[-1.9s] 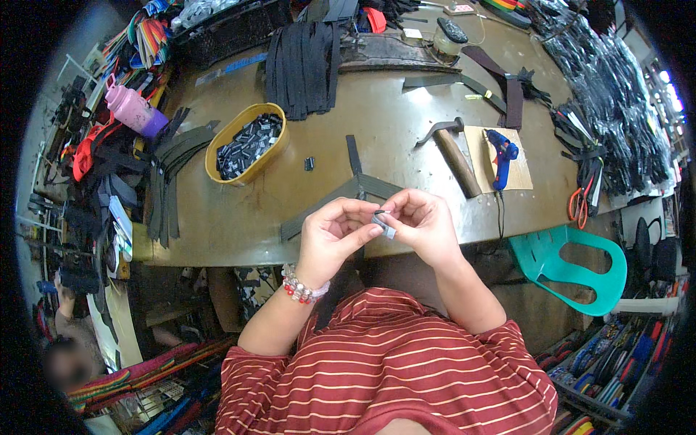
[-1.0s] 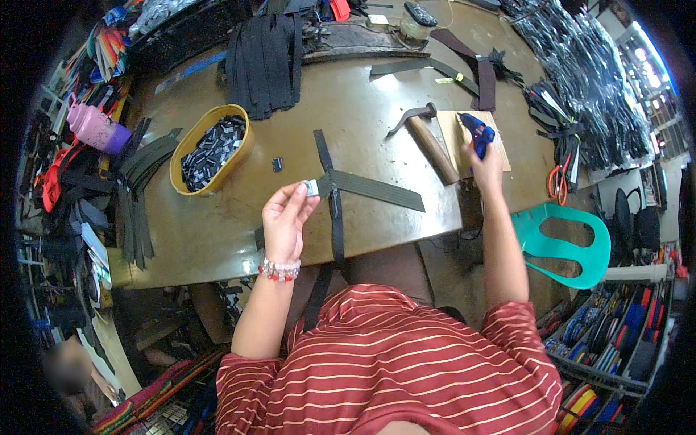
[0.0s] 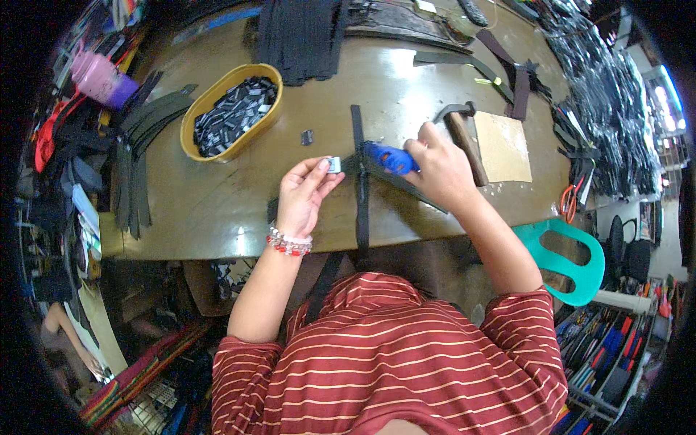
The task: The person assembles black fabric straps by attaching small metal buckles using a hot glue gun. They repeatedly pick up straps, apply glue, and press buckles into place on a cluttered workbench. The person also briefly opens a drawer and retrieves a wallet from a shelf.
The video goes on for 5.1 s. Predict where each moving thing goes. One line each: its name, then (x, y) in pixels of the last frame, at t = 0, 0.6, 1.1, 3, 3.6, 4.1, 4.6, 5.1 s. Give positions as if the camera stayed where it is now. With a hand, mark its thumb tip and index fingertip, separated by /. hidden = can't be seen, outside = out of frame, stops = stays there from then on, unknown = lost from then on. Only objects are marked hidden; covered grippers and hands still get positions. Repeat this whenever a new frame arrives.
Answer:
small folded fabric label: (334, 164) (398, 193) (353, 159) (355, 188) (355, 188) (285, 98) hidden hidden
Y-shaped olive and black strap: (360, 161) (360, 161) (360, 161) (367, 186) (360, 181) (288, 104) hidden hidden
blue hot glue gun: (394, 160) (512, 154) stops
wooden-handled hammer: (464, 139) (464, 139) (464, 139) (457, 139) (382, 167) (446, 147) (445, 153) (450, 157)
left hand: (321, 165)/(327, 161) (383, 190)/(387, 186) (346, 161)/(337, 160) (388, 248)/(387, 198) (380, 242)/(379, 200) (248, 106)/(256, 104) (141, 85)/(160, 61) (199, 406)/outside
right hand: (408, 166)/(421, 151) (403, 206)/(413, 190) (377, 166)/(372, 153) (457, 171)/(459, 136) (397, 192)/(395, 159) (450, 172)/(455, 153) (445, 174)/(450, 159) (452, 178)/(458, 161)

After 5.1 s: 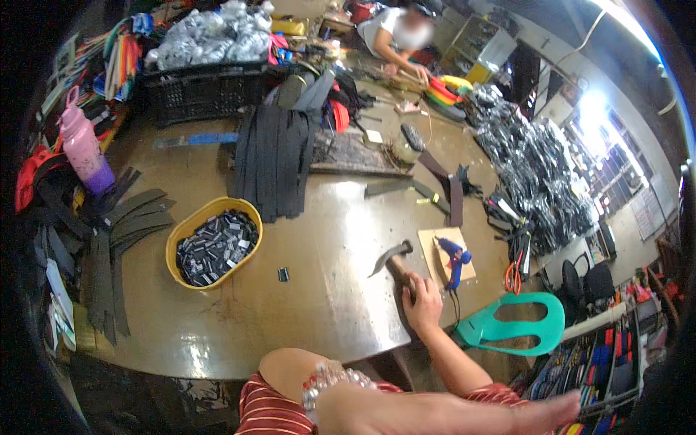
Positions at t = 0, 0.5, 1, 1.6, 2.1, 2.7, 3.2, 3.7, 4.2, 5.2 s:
wooden drawer: hidden hidden hidden (462, 302) (500, 306) (512, 314) stops
left hand: outside/(555, 420) outside (276, 298)/(256, 263) (326, 241)/(323, 216) (318, 236)/(312, 213) (323, 243)/(323, 228) (325, 250)/(326, 238) (327, 252)/(330, 240) stops
right hand: (406, 291)/(409, 277) (402, 292)/(405, 278) (394, 302)/(405, 272) (470, 294)/(458, 287) (488, 335)/(469, 331) (514, 324)/(517, 317) (496, 301)/(496, 293) (492, 289)/(494, 297) (495, 300)/(495, 292) (498, 302)/(502, 291)

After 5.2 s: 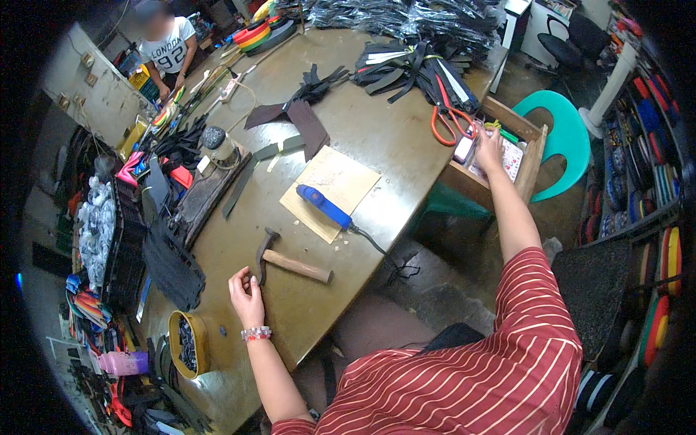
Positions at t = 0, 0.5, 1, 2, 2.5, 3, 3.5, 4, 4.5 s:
calculator with round keys: hidden hidden hidden hidden (463, 147) (468, 142) (480, 144) stops
right hand: (482, 147)/(476, 131) (478, 145)/(475, 130) (484, 135)/(483, 130) (477, 134)/(475, 128) (471, 133)/(476, 136) (472, 135)/(479, 138) (497, 145)/(498, 138) (492, 152)/(484, 139) (485, 145)/(478, 133)

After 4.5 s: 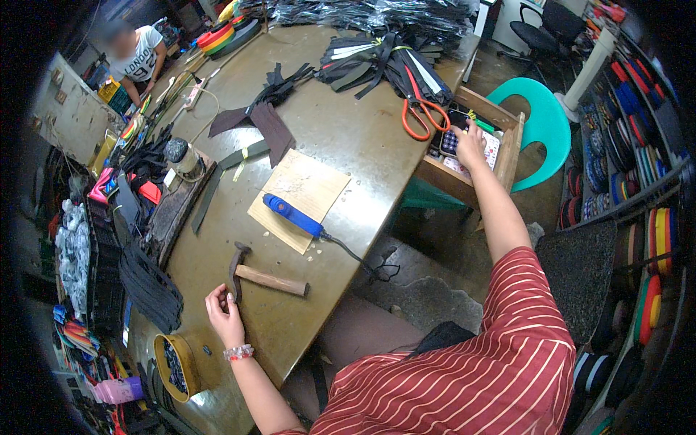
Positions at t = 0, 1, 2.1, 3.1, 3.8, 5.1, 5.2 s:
right hand: (459, 136)/(452, 124) (468, 145)/(459, 138) (479, 150)/(470, 139) (473, 144)/(468, 143) (473, 145)/(468, 144) (472, 147)/(468, 148) (471, 148)/(466, 150)

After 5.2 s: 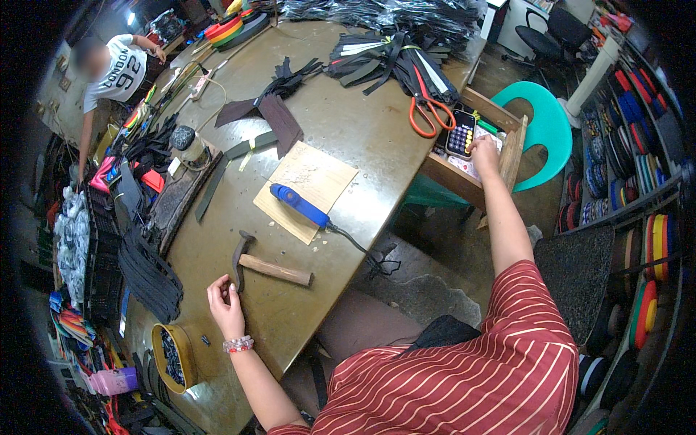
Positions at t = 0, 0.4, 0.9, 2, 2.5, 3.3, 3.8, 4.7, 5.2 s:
right hand: (474, 148)/(469, 149) (476, 143)/(473, 145) (472, 139)/(470, 132) (463, 139)/(455, 128) (464, 138)/(456, 129) (470, 141)/(462, 141) (470, 145)/(459, 139) (483, 147)/(478, 135) (482, 147)/(475, 141)

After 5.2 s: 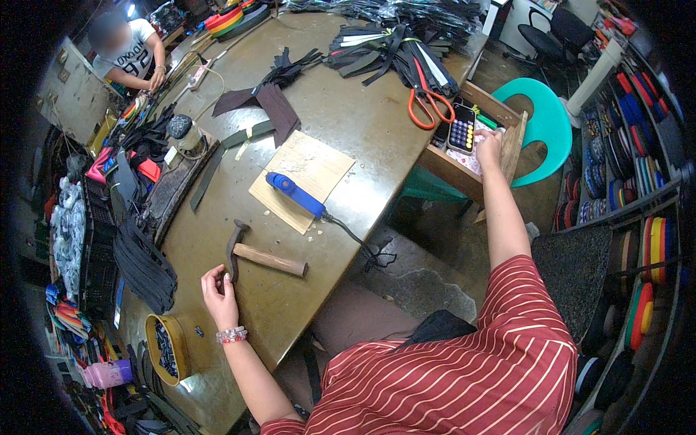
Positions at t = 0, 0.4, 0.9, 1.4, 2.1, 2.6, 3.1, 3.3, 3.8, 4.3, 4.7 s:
right hand: (481, 142)/(474, 136) (477, 140)/(471, 139) (470, 144)/(457, 134) (475, 140)/(466, 136) (472, 145)/(479, 143) (471, 142)/(479, 145) (463, 146)/(473, 148) (475, 131)/(481, 138) (495, 144)/(506, 134) (449, 116)/(458, 123) (505, 128)/(526, 133)

